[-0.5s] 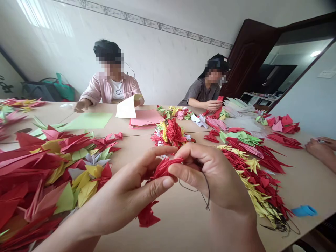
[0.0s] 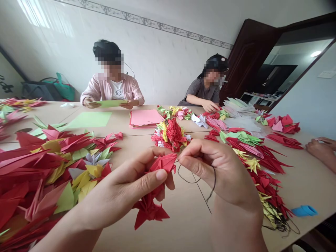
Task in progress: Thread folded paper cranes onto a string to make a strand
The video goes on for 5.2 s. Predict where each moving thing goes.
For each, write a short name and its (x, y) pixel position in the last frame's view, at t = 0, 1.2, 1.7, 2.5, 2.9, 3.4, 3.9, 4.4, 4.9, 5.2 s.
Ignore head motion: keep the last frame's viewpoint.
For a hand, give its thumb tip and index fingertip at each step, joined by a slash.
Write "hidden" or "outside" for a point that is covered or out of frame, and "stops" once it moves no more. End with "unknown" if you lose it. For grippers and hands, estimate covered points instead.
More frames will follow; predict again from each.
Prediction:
red paper crane strand: (155, 189) (162, 203) (145, 208) (95, 206) (116, 167) (118, 165) (132, 179) (140, 190) (136, 194) (137, 186)
left hand: (170, 170)/(175, 179) (160, 156)/(181, 181) (166, 164)/(167, 182) (60, 116)/(43, 125) (84, 120)/(79, 120) (59, 129)/(58, 134) (89, 139)/(93, 149) (99, 142)/(102, 151) (96, 141)/(99, 153) (127, 145)/(130, 154)
right hand: (178, 158)/(184, 168) (171, 161)/(178, 169) (168, 160)/(180, 165) (185, 127)/(189, 133) (129, 190)/(135, 146) (109, 179)/(117, 179) (116, 186)/(120, 182) (124, 195)/(132, 192) (107, 216)/(125, 193) (116, 210)/(127, 187)

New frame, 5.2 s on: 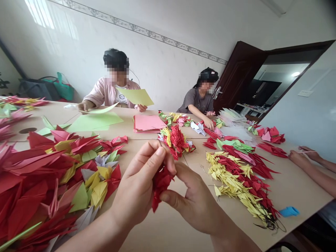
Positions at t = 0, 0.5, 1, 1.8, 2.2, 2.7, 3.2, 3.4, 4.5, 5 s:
red paper crane strand: (162, 182) (173, 175) (167, 172) (176, 132) (178, 136) (178, 140) (177, 136) (177, 136) hidden hidden
yellow paper crane strand: hidden hidden hidden hidden hidden hidden hidden hidden (225, 171) (231, 165)
left hand: (164, 148)/(167, 154) (185, 169)/(195, 151) (176, 147)/(176, 136) (149, 146)/(147, 146) (149, 146)/(147, 146) (149, 146)/(147, 147) (149, 146)/(148, 147) (149, 146)/(148, 147) (151, 149)/(149, 148) (150, 148)/(150, 148)
right hand: (159, 195)/(159, 180) (182, 164)/(177, 167) (214, 110)/(211, 121) (191, 93)/(191, 94) (179, 96)/(179, 97) (171, 111)/(172, 112) (187, 126)/(190, 121) (179, 133)/(185, 128) (231, 179)/(233, 175) (244, 162)/(244, 160)

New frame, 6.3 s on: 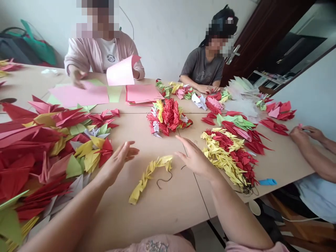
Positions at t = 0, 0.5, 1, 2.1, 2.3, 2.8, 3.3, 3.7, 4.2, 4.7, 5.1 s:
yellow paper crane strand: (148, 174) (152, 166) (144, 164) (144, 164) (142, 164) (145, 162) (143, 158) (120, 154) (125, 149) (128, 147) (133, 151)
left hand: (129, 142)/(138, 144) (140, 184)/(146, 167) (126, 169)/(124, 155) (130, 169)/(126, 157) (130, 171)/(127, 158) (129, 173)/(129, 160) (157, 167)/(159, 164) (129, 157)/(147, 139) (129, 152)/(141, 144) (132, 157)/(142, 149) (136, 157)/(147, 153)
right hand: (176, 152)/(174, 140) (170, 174)/(169, 169) (185, 180)/(183, 173) (189, 183)/(187, 173) (176, 169)/(173, 168) (171, 162)/(172, 167) (166, 152)/(164, 159) (190, 131)/(183, 140) (173, 135)/(171, 143) (176, 139)/(176, 147) (156, 152)/(162, 162)

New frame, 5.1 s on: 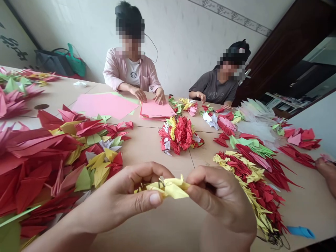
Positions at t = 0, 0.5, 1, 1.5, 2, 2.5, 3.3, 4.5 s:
yellow paper crane strand: (164, 188) (164, 174) (163, 172) (164, 170) (162, 173) (161, 174) (166, 178) (158, 194)
left hand: (165, 194)/(172, 187) (166, 176)/(167, 182) (161, 174)/(161, 168) (161, 175)/(161, 172) (163, 177)/(164, 174) (163, 178)/(162, 180) (163, 181)/(166, 169) (165, 181)/(171, 176)
right hand: (184, 189)/(189, 200) (174, 173)/(175, 175) (200, 153)/(195, 162) (180, 166)/(182, 174) (172, 172)/(174, 178) (166, 180)/(169, 162) (197, 161)/(198, 166) (178, 199)/(176, 189)

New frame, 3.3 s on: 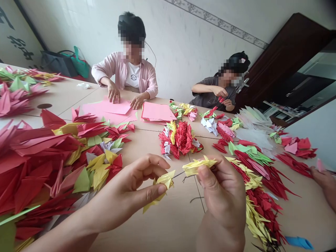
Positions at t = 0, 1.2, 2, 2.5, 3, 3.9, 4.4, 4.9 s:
yellow paper crane strand: (168, 181) (161, 196) (161, 197) (167, 192) (172, 184) (175, 179) (170, 173) (192, 169)
left hand: (165, 183)/(168, 172) (167, 184)/(173, 179) (168, 186)/(173, 181) (167, 179)/(172, 181) (168, 184)/(174, 180) (171, 191)/(181, 182) (165, 180)/(169, 185) (178, 196)/(179, 175)
right hand: (199, 166)/(199, 170) (180, 201)/(179, 191) (177, 200)/(171, 189) (195, 170)/(195, 173) (202, 177)/(199, 176) (179, 177)/(181, 184) (167, 187)/(168, 175) (202, 164)/(199, 166)

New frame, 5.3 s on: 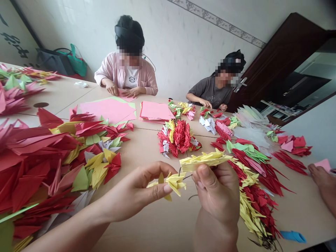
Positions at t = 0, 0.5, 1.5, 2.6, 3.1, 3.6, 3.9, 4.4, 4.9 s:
yellow paper crane strand: (189, 167) (190, 170) (171, 183) (177, 169) (178, 171) (191, 161) (195, 162) (191, 166) (180, 172)
left hand: (173, 185)/(176, 182) (164, 169)/(172, 184) (166, 174)/(174, 190) (169, 177)/(175, 184) (168, 177)/(162, 194) (168, 193)/(173, 161) (167, 188)/(171, 165) (164, 178)/(163, 174) (163, 177)/(160, 170)
right hand: (199, 165)/(198, 170) (208, 172)/(202, 167) (187, 187)/(182, 178) (181, 170)/(179, 172) (172, 179)/(174, 169) (197, 159)/(200, 156) (204, 158)/(205, 159) (194, 164)/(196, 164) (171, 179)/(179, 167)

